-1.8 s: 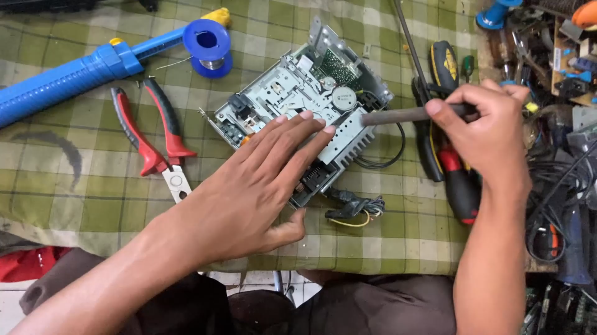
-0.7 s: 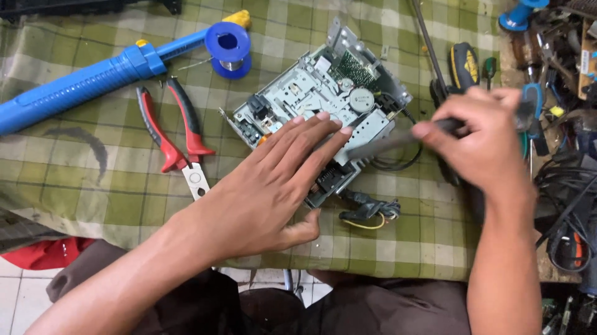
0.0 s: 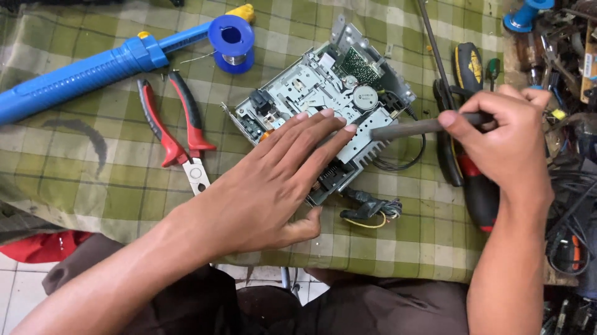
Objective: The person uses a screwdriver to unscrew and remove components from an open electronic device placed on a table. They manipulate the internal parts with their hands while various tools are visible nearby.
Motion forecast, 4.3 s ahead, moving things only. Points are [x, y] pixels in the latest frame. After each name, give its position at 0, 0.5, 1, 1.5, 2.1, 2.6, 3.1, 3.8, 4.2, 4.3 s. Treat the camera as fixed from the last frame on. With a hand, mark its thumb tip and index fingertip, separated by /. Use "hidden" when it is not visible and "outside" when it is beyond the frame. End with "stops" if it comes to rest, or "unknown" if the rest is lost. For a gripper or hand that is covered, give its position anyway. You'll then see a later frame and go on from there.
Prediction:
dark metal hand file: [427, 126] [408, 143] [422, 130] [443, 116] [438, 120] [407, 141] [434, 126] [391, 158] [398, 164] [386, 173]
open car stereo chassis: [320, 110] [323, 109] [324, 110] [327, 109] stops
right hand: [440, 122]/[461, 131] [422, 140]/[435, 139] [430, 126]/[447, 123] [457, 109]/[476, 120] [449, 115]/[465, 119] [420, 134]/[440, 141] [447, 121]/[464, 129] [409, 159]/[427, 151] [413, 158]/[436, 151] [402, 174]/[421, 155]

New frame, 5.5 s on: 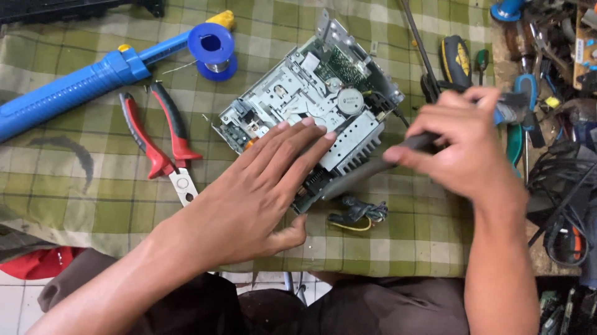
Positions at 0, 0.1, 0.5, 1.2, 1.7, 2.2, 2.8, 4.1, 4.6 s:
dark metal hand file: [376, 167] [398, 150] [404, 132] [427, 115] [400, 135] [369, 172] [392, 145] [501, 112] [350, 253]
open car stereo chassis: [308, 112] [306, 114] [306, 113] [304, 113] [303, 113] [300, 114] [306, 115] [289, 139] [266, 137]
left hand: [310, 218]/[330, 136] [311, 218]/[331, 134] [308, 217]/[331, 134] [309, 214]/[331, 134] [308, 214]/[330, 133] [307, 218]/[326, 135] [309, 217]/[331, 136] [309, 246]/[315, 147] [278, 224]/[256, 93]
right hand: [391, 162]/[407, 147] [409, 141]/[437, 139] [417, 129]/[439, 131] [438, 106]/[457, 117] [415, 133]/[430, 133] [379, 168]/[405, 155] [406, 142]/[425, 143] [527, 124]/[514, 146] [358, 296]/[358, 269]

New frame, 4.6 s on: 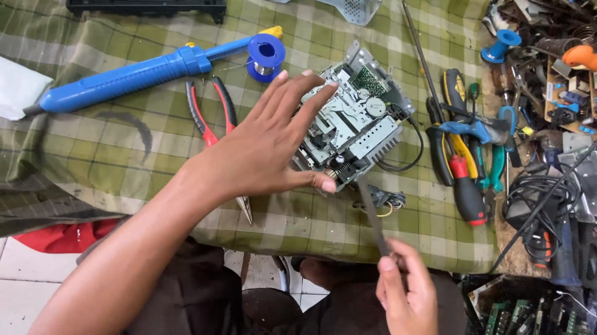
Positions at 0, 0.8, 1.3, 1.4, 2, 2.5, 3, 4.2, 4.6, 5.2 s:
dark metal hand file: [377, 229] [367, 208] [366, 191] [363, 210] [377, 190] [376, 187] [369, 200] [372, 190] [377, 185] [383, 179]
open car stereo chassis: [338, 116] [337, 108] [343, 109] [345, 106] [352, 108] [350, 109] [355, 107] stops
left hand: [338, 187]/[333, 82] [367, 132]/[362, 75] [373, 140]/[364, 77] [375, 137]/[366, 72] [380, 140]/[370, 75] [377, 141]/[367, 79] [377, 136]/[370, 77] [379, 141]/[367, 85] [379, 138]/[370, 83] [376, 136]/[368, 87]
right hand: [386, 262]/[382, 244] [366, 247]/[374, 232] [363, 230]/[371, 217] [364, 247]/[369, 235] [371, 231]/[377, 218] [373, 225]/[380, 214] [364, 239]/[368, 225] [368, 230]/[371, 220] [371, 224]/[375, 214] [378, 219]/[382, 207]

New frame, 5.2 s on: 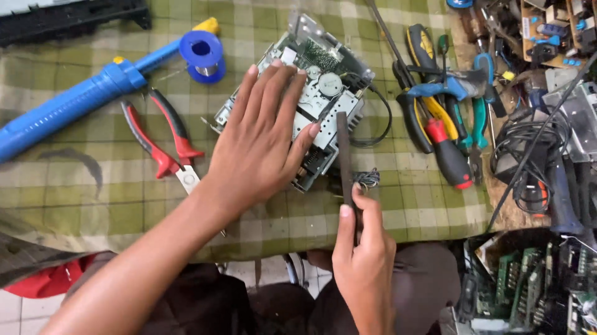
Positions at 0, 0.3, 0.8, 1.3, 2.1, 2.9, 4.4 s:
dark metal hand file: [345, 167] [341, 178] [329, 196] [331, 175] [472, 192] [363, 99] [362, 117]
open car stereo chassis: [292, 100] [288, 104] [281, 101] [283, 107] [283, 113] [284, 96] [297, 98]
left hand: [318, 128]/[302, 74] [319, 133]/[299, 73] [310, 127]/[289, 68] [314, 129]/[293, 70] [307, 130]/[287, 70] [315, 118]/[290, 62] [321, 123]/[299, 62]
right hand: [346, 212]/[349, 197] [339, 219]/[345, 203] [324, 244]/[330, 224] [322, 217]/[326, 208] [474, 252]/[493, 220] [364, 56]/[378, 50] [377, 73]/[392, 62]

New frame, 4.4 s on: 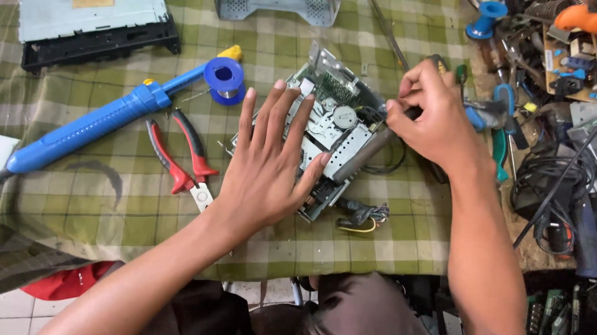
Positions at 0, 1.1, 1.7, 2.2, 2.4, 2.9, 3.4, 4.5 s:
dark metal hand file: [373, 148] [370, 151] [379, 140] [385, 136] [378, 141] [387, 126] [396, 107] [351, 87]
open car stereo chassis: [307, 130] [307, 134] [307, 133] [306, 134] [306, 135] [311, 135] [303, 138] [271, 145]
left hand: [329, 156]/[310, 96] [328, 160]/[309, 101] [329, 159]/[307, 101] [329, 160]/[306, 103] [328, 160]/[309, 102] [330, 161]/[311, 101] [326, 159]/[302, 100] [266, 144]/[231, 94]
right hand: [389, 106]/[405, 96] [377, 105]/[392, 86] [382, 100]/[402, 75] [386, 96]/[408, 72] [379, 102]/[399, 78] [398, 88]/[413, 67] [411, 70]/[435, 54] [351, 95]/[354, 105]

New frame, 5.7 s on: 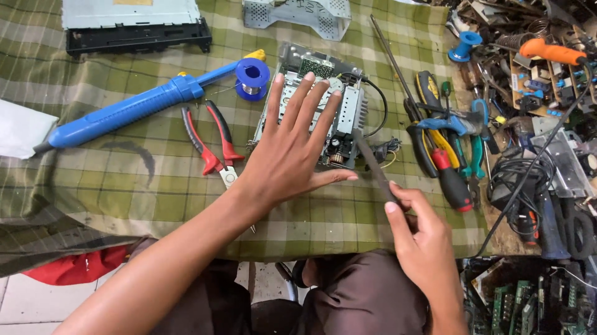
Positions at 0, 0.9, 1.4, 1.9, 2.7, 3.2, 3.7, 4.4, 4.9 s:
dark metal hand file: [378, 173] [372, 144] [372, 148] [372, 143] [371, 110] [372, 95] [384, 92] [384, 105] [388, 113]
left hand: [361, 180]/[340, 90] [358, 170]/[350, 94] [356, 177]/[345, 95] [356, 177]/[349, 99] [357, 172]/[348, 99] [358, 173]/[350, 102] stops
right hand: [390, 207]/[389, 189] [383, 173]/[382, 162] [380, 177]/[380, 172] [382, 175]/[383, 166] [385, 129]/[381, 120] [392, 108]/[387, 101] [403, 106]/[397, 98] [404, 118]/[399, 112] [405, 125]/[400, 121]

